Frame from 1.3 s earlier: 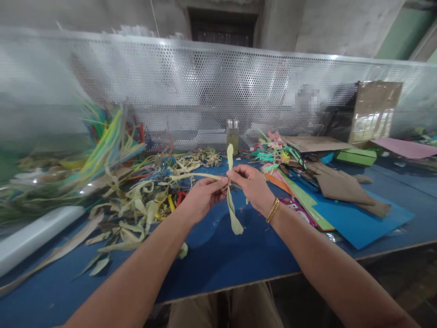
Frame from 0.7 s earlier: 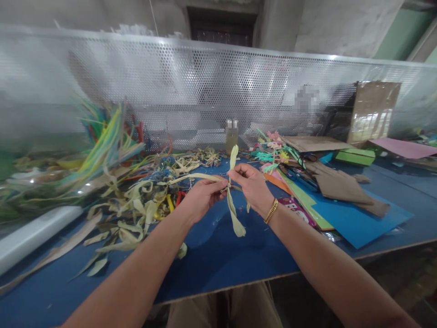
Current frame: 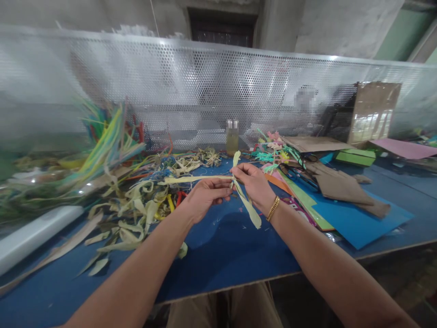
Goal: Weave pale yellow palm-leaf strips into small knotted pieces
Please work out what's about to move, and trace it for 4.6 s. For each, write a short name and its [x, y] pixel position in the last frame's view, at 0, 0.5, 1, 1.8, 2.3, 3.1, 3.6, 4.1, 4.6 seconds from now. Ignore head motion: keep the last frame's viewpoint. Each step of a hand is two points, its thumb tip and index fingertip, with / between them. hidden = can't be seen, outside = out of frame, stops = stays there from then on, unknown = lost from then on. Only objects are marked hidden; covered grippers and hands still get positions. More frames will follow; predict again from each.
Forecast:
pale yellow knotted palm-leaf strips: [233, 179] [230, 180] [228, 178] [225, 177] [223, 175] [222, 173] [220, 174] [221, 172] [225, 177]
left hand: [235, 191]/[236, 182] [233, 192]/[234, 187] [231, 180]/[229, 181] [229, 182]/[224, 179] [228, 180]/[226, 183] [226, 176]/[222, 173] [223, 176]/[218, 173] [223, 174]/[223, 172] [228, 176]/[227, 181]
right hand: [233, 169]/[235, 175] [231, 170]/[234, 176] [232, 169]/[232, 175] [229, 176]/[226, 176] [229, 175]/[228, 176] [226, 180]/[227, 183] [224, 183]/[224, 187] [226, 182]/[225, 184] [232, 170]/[229, 172]

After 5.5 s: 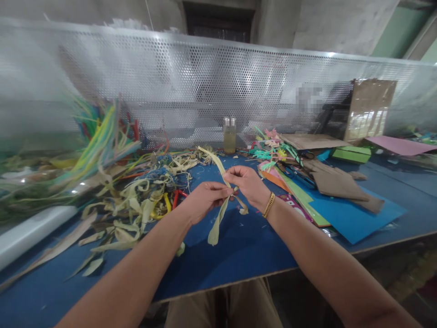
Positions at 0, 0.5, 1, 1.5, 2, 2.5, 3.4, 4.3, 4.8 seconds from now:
pale yellow knotted palm-leaf strips: [228, 187] [218, 173] [220, 175] [217, 173] [215, 170] [221, 172] [216, 173] [213, 168] [218, 170]
left hand: [236, 192]/[233, 196] [218, 171]/[219, 173] [225, 179]/[222, 179] [218, 171]/[220, 175] [213, 168]/[218, 168] [225, 179]/[223, 172] [225, 179]/[219, 173] [216, 170]/[217, 172] [223, 174]/[220, 176]
right hand: [222, 175]/[227, 180] [225, 172]/[230, 181] [227, 176]/[229, 180] [229, 170]/[228, 168] [218, 181]/[224, 179] [223, 179]/[226, 181] [222, 184]/[220, 185] [219, 177]/[221, 178] [223, 177]/[224, 180]

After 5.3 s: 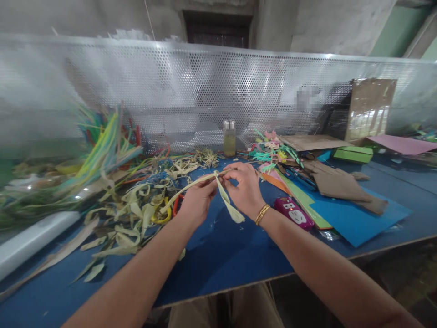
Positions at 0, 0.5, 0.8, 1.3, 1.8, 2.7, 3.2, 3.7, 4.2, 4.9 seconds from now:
left hand: [224, 182]/[220, 175] [221, 182]/[217, 176] [218, 178]/[218, 177] [220, 177]/[219, 180] [217, 177]/[213, 192] [220, 177]/[217, 185] [218, 177]/[217, 178] [219, 179]/[220, 177] [217, 179]/[221, 181] [221, 178]/[220, 182]

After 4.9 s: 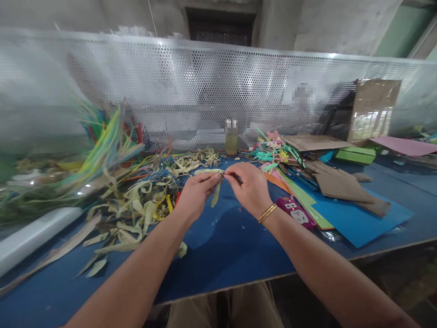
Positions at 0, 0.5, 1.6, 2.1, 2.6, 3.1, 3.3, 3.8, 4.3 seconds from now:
pale yellow knotted palm-leaf strips: [221, 174] [218, 178] [223, 175] [224, 176] [223, 173] [217, 172] [212, 171] [214, 174] [221, 178]
left hand: [223, 177]/[223, 181] [216, 174]/[215, 175] [220, 177]/[220, 185] [223, 182]/[221, 184] [222, 177]/[221, 184] [217, 173]/[213, 178] [211, 171]/[208, 177] [216, 175]/[211, 180] [219, 179]/[218, 182]
right hand: [227, 176]/[226, 178] [219, 184]/[216, 188] [226, 175]/[227, 176] [223, 175]/[229, 179] [224, 174]/[228, 178] [221, 180]/[225, 179] [222, 183]/[217, 182] [219, 183]/[217, 184] [223, 179]/[223, 181]

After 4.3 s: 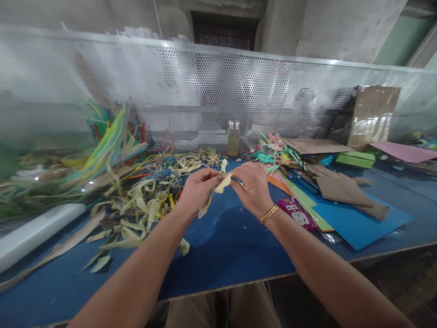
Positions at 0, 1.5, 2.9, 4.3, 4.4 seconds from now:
pale yellow knotted palm-leaf strips: [225, 178] [225, 176] [218, 172] [227, 178] [228, 178]
left hand: [223, 179]/[222, 181] [232, 181]/[230, 173] [217, 169]/[214, 167] [224, 177]/[221, 179] [225, 178]/[222, 180]
right hand: [226, 178]/[226, 181] [227, 174]/[230, 178] [227, 179]/[223, 178] [243, 167]/[237, 178] [238, 169]/[235, 177]

